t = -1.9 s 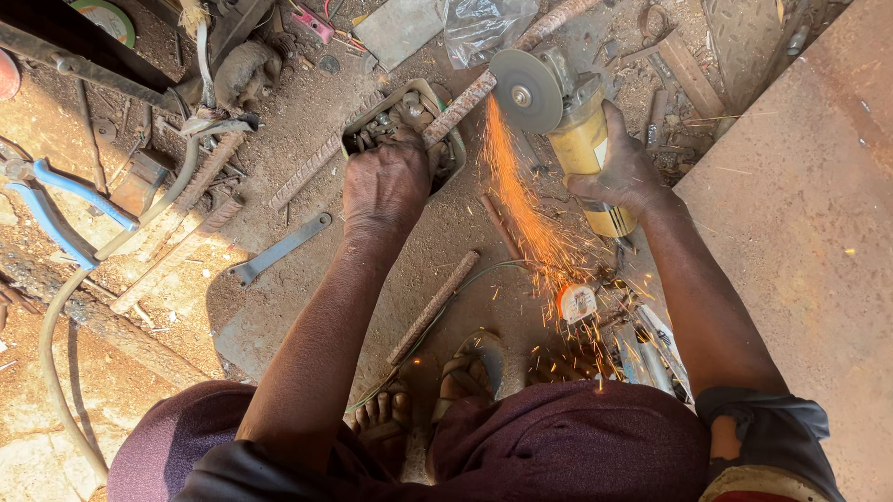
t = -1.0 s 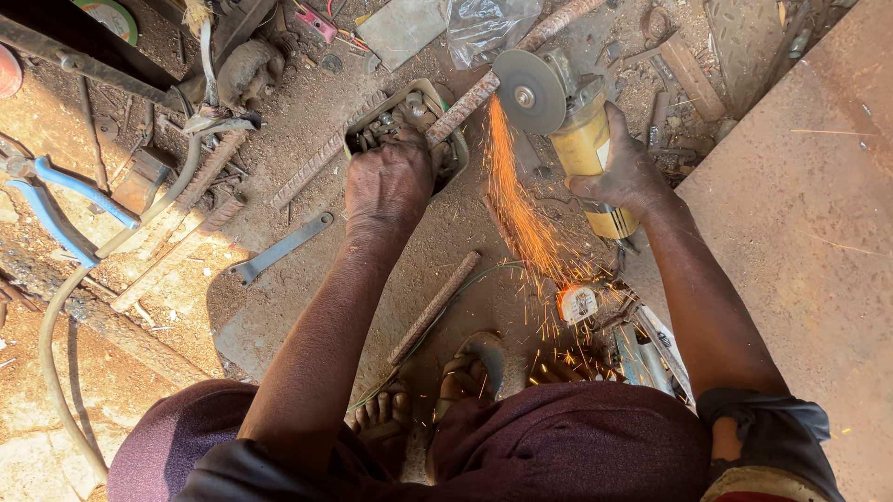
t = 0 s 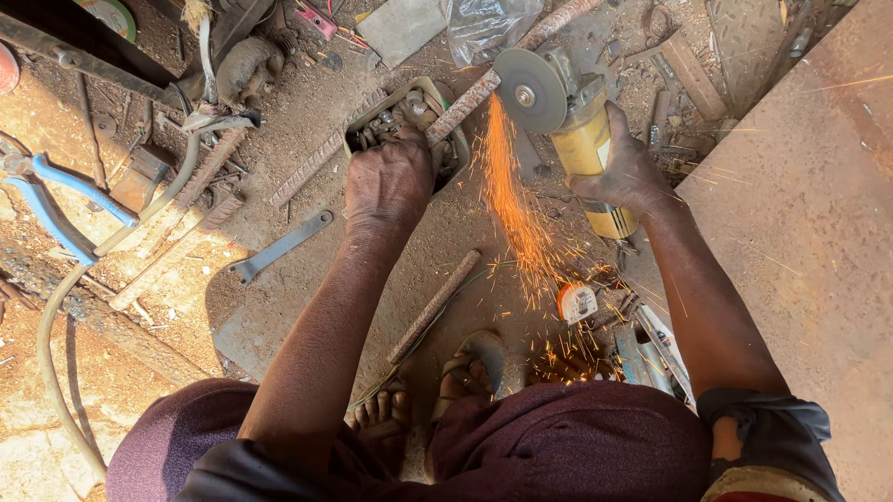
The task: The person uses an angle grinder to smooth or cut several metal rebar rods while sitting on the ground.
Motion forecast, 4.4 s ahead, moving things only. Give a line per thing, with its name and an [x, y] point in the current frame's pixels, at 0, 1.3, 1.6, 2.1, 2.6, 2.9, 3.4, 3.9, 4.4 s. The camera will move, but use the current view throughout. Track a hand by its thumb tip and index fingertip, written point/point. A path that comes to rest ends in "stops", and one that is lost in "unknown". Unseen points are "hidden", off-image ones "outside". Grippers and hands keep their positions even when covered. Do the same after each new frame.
left hand: [432, 150]/[404, 147] [428, 150]/[400, 137] [435, 148]/[401, 137] [421, 152]/[399, 133] [420, 152]/[397, 130] [424, 151]/[400, 143] [423, 151]/[399, 141] [417, 152]/[401, 151] [429, 151]/[400, 150]

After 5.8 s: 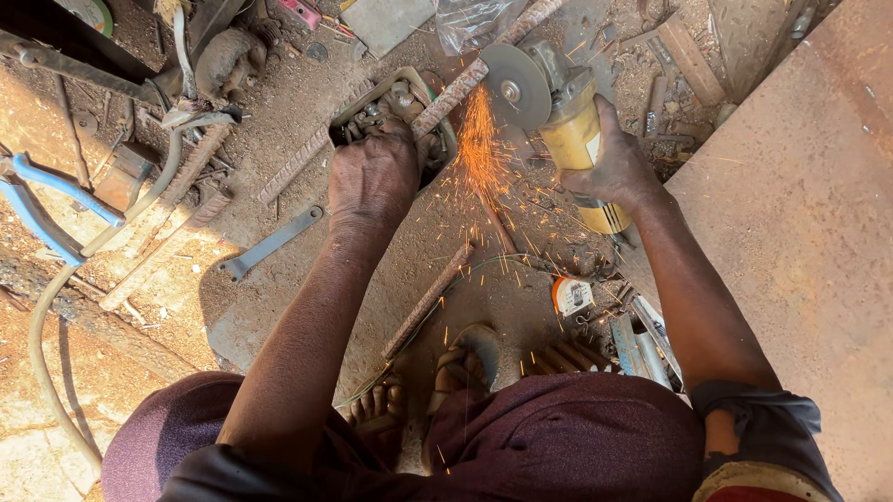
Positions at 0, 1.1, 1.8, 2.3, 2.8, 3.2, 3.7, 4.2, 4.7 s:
yellow angle grinder: [569, 131] [565, 120] [564, 115] [567, 119] [567, 127] [564, 115] [569, 129] [564, 121] [594, 160]
left hand: [413, 144]/[386, 134] [420, 142]/[381, 109] [420, 141]/[384, 107] [423, 140]/[383, 106] [422, 141]/[384, 107] [422, 141]/[384, 118] [416, 141]/[385, 115] [422, 141]/[388, 101] [421, 133]/[383, 124]
right hand: [562, 181]/[596, 92] [556, 171]/[597, 81] [558, 168]/[599, 74] [557, 172]/[599, 80] [558, 176]/[595, 87] [556, 171]/[597, 77] [559, 175]/[599, 91] [560, 174]/[600, 86] [586, 211]/[625, 133]

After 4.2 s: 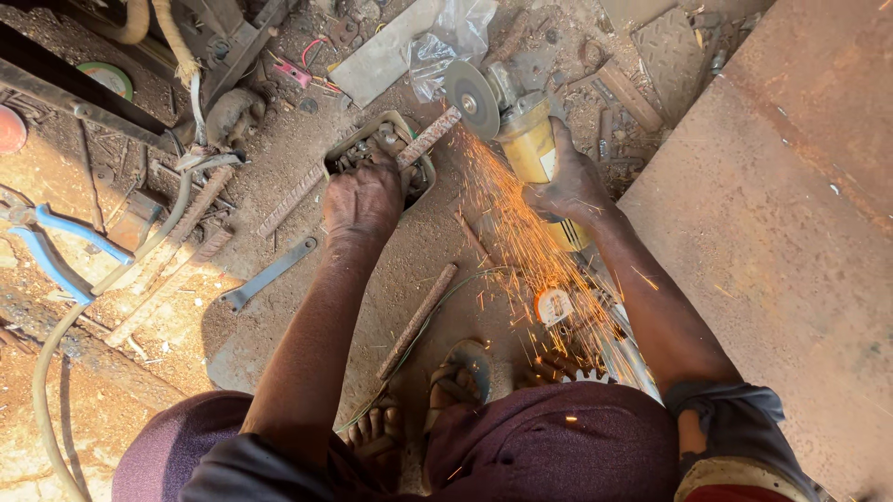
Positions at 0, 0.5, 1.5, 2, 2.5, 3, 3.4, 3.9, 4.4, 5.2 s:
yellow angle grinder: [527, 149] [558, 181] [542, 176] [547, 182] [549, 179] [536, 207] [565, 223] [553, 219] [555, 221] [567, 165]
short rebar piece: [419, 146] [410, 141] [376, 161] [388, 160] [399, 173] [371, 127] [385, 277] [357, 281] stops
left hand: [404, 173]/[372, 142] [403, 167]/[369, 162] [365, 166]/[360, 220] [381, 171]/[366, 219] [392, 182]/[379, 226] [377, 151]/[383, 166] [376, 291]/[363, 297] [566, 359]/[557, 300] [550, 327]/[562, 289] [429, 312]/[435, 281]
right hand: [529, 194]/[554, 118] [555, 225]/[581, 156] [529, 222]/[564, 140] [538, 227]/[574, 146] [539, 227]/[576, 145] [537, 248]/[557, 172] [557, 263]/[588, 200] [552, 230]/[547, 220] [549, 236]/[550, 229] [535, 170]/[552, 165]

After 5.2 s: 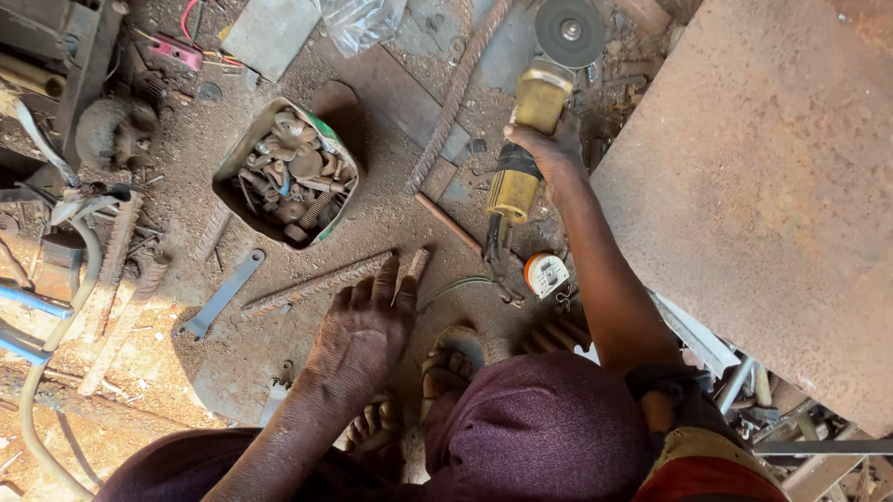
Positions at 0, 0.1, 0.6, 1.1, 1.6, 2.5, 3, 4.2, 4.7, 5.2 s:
yellow angle grinder: [539, 109] [536, 114] [527, 136] [527, 122] stops
short rebar piece: [414, 273] [414, 273] [414, 273] [414, 273] [414, 273] [414, 273] [414, 273] [325, 296] [321, 308] [321, 308]
short rebar piece: [214, 231] [214, 231] [214, 231] [214, 231] [214, 231] [214, 231] [214, 231] [214, 231] [234, 251] [251, 267]
long rusty rebar rod: [462, 77] [462, 77] [462, 77] [462, 77] [474, 72] [481, 11] [440, 151] [425, 159] [478, 130] [451, 72]
left hand: [399, 311]/[401, 274] [396, 317]/[404, 276] [393, 311]/[389, 287] [341, 231]/[323, 215] [358, 228]/[349, 215] [400, 249]/[402, 219] [338, 261]/[327, 243] [343, 250]/[335, 242] unknown
right hand: [502, 118]/[527, 102] [496, 131]/[535, 112] [503, 162]/[549, 134] [454, 199]/[462, 189] [446, 69]/[501, 29] [470, 21]/[484, 6] [431, 175]/[442, 126] [391, 180]/[429, 114] [508, 147]/[514, 111] [462, 70]/[510, 66]

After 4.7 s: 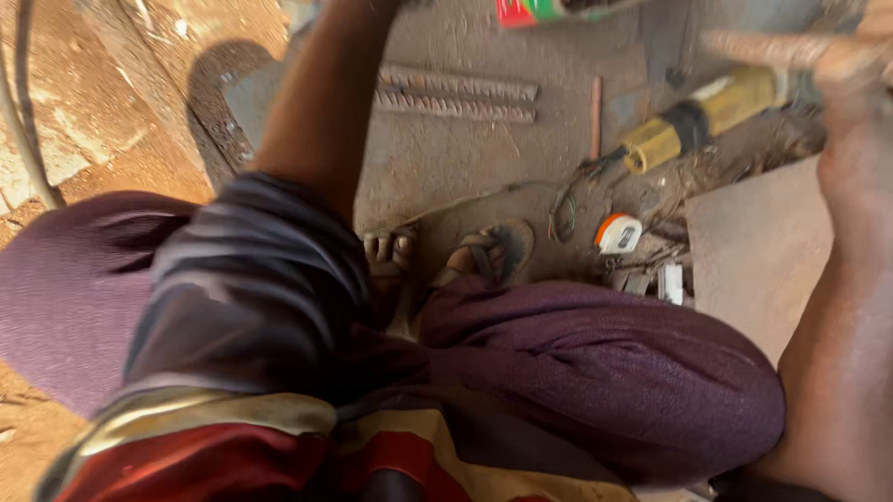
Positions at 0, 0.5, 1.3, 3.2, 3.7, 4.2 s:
short rebar piece: outside [407, 8] [389, 49] [389, 67] stops
long rusty rebar rod: [809, 53] outside outside hidden hidden [780, 54]
short rusty rebar piece: outside outside outside hidden hidden [382, 5]
right hand: [817, 91]/[829, 66] outside/[821, 28] outside unknown

